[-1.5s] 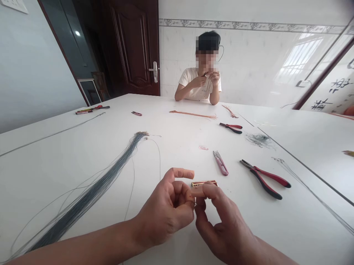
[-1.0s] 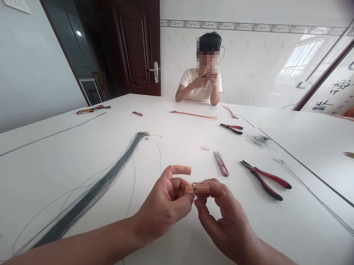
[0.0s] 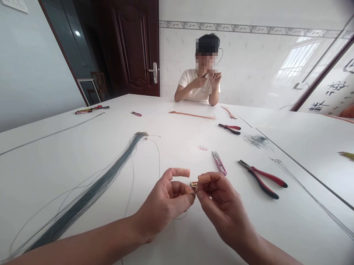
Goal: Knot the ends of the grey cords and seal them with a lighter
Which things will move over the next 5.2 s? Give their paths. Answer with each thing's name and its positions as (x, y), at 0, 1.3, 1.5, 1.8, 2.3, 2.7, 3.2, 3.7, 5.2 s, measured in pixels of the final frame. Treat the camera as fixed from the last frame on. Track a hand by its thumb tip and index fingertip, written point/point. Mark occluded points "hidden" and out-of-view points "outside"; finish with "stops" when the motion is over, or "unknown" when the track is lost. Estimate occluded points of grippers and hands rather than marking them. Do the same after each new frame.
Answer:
red and gold lighter: (199, 186) (198, 186) (197, 187) (198, 186) (198, 187) (198, 186) (198, 186) (207, 189) (204, 186)
thin grey cord: (187, 212) (193, 197) (193, 197) (187, 210) (188, 213) (188, 214) (188, 212) (195, 186) outside
left hand: (197, 192)/(189, 175) (194, 197)/(188, 175) (196, 198)/(187, 176) (193, 194)/(185, 173) (195, 195)/(186, 175) (195, 199)/(188, 177) (194, 195)/(187, 176) (200, 184)/(192, 169) (197, 203)/(214, 200)
right hand: (200, 192)/(199, 186) (202, 203)/(195, 187) (203, 205)/(194, 190) (202, 200)/(197, 186) (203, 203)/(199, 187) (204, 206)/(198, 187) (199, 197)/(198, 185) (202, 187)/(202, 182) outside

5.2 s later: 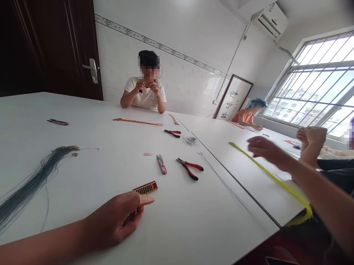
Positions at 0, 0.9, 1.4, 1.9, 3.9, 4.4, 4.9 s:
thin grey cord: (249, 155) (199, 151) hidden hidden hidden hidden hidden
thin grey cord: hidden hidden hidden (102, 144) hidden hidden (138, 154)
left hand: (136, 215)/(151, 205) (135, 229)/(154, 218) (85, 148)/(85, 145) (101, 151)/(101, 147) unknown
right hand: (231, 144)/(229, 141) (193, 142)/(192, 141) (100, 211)/(87, 218) (97, 225)/(85, 234) (94, 224)/(83, 233) (99, 216)/(87, 202) (121, 174)/(115, 173)

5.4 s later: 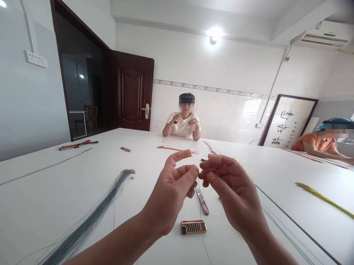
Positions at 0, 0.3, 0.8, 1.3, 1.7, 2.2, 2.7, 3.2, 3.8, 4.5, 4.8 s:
thin grey cord: (199, 184) (194, 186) (199, 199) (199, 196) (198, 197) (197, 200) (186, 193) (186, 204) (185, 206) stops
left hand: (197, 164)/(190, 153) (194, 170)/(188, 160) (205, 181)/(200, 172) (201, 182)/(192, 168) (202, 179)/(190, 165) (203, 183)/(191, 167) (186, 187)/(172, 176) (184, 187)/(174, 178) (186, 186)/(175, 177) (184, 188)/(180, 179) (187, 189)/(177, 178)
right hand: (208, 173)/(208, 160) (201, 178)/(200, 165) (204, 182)/(200, 171) (207, 179)/(207, 160) (207, 184)/(206, 162) (208, 191)/(206, 175) (192, 194)/(193, 187) (190, 192)/(194, 186) (195, 193)/(194, 183) (193, 193)/(193, 183) (195, 194)/(196, 187)

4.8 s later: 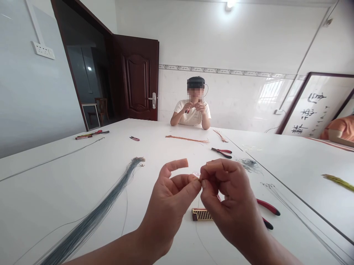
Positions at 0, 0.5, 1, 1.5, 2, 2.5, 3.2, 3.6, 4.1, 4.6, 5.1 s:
red and gold lighter: (204, 215) (204, 215) (204, 215) (204, 215) (204, 215) (205, 199) hidden hidden hidden hidden hidden
thin grey cord: (199, 197) (196, 184) (197, 184) (190, 192) (187, 190) (190, 200) (184, 192) (184, 200) (184, 204) stops
left hand: (199, 178)/(186, 166) (192, 181)/(179, 162) (196, 179)/(181, 163) (190, 168)/(176, 151) (188, 166)/(175, 149) (192, 172)/(179, 154) (185, 159)/(172, 145) (187, 164)/(176, 151) (190, 168)/(179, 153) stops
right hand: (208, 184)/(209, 176) (204, 182)/(206, 169) (203, 186)/(202, 172) (219, 176)/(215, 178) (217, 196)/(211, 187) (214, 205)/(201, 193) (215, 147)/(196, 172) (207, 157)/(193, 184) (201, 163)/(199, 190) (200, 165)/(202, 192) (200, 166)/(202, 195)

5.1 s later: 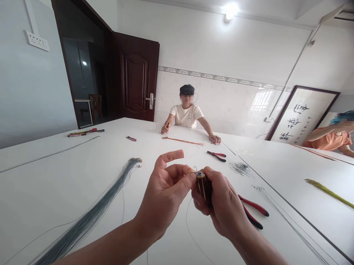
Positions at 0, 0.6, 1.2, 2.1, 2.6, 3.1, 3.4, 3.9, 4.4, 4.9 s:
red and gold lighter: (204, 188) (206, 173) (224, 180) (222, 177) (219, 188) (222, 191) (205, 173) (187, 202) stops
thin grey cord: (188, 204) (190, 200) (188, 203) (191, 201) (192, 205) (193, 208) (189, 203) (196, 182) (194, 195) (193, 195)
left hand: (194, 171)/(181, 156) (194, 171)/(180, 154) (198, 173)/(184, 157) (195, 177)/(183, 162) (200, 183)/(190, 166) (200, 187)/(191, 169) (194, 179)/(185, 163) (196, 183)/(186, 165) (197, 179)/(187, 163) (197, 177)/(186, 163)
right hand: (201, 168)/(203, 196) (205, 164)/(197, 175) (199, 179)/(198, 165) (204, 176)/(202, 163) (203, 189)/(198, 167) (205, 190)/(199, 166) (196, 181)/(194, 174) (181, 207)/(181, 204) (195, 176)/(191, 169) (201, 179)/(200, 169)

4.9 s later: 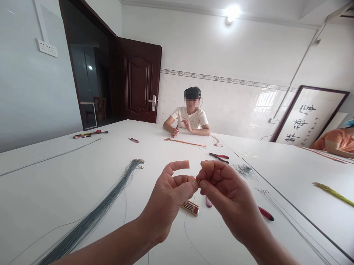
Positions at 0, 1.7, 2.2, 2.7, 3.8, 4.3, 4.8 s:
thin grey cord: (194, 197) (178, 151) (210, 200) outside (303, 226) (295, 216) hidden
left hand: (198, 179)/(187, 165) (143, 135)/(130, 127) (163, 138)/(147, 126) (352, 249)/(333, 198) (225, 235)/(233, 227) (223, 237)/(234, 232) (225, 242)/(237, 237)
right hand: (202, 181)/(201, 171) (226, 176)/(223, 170) unknown

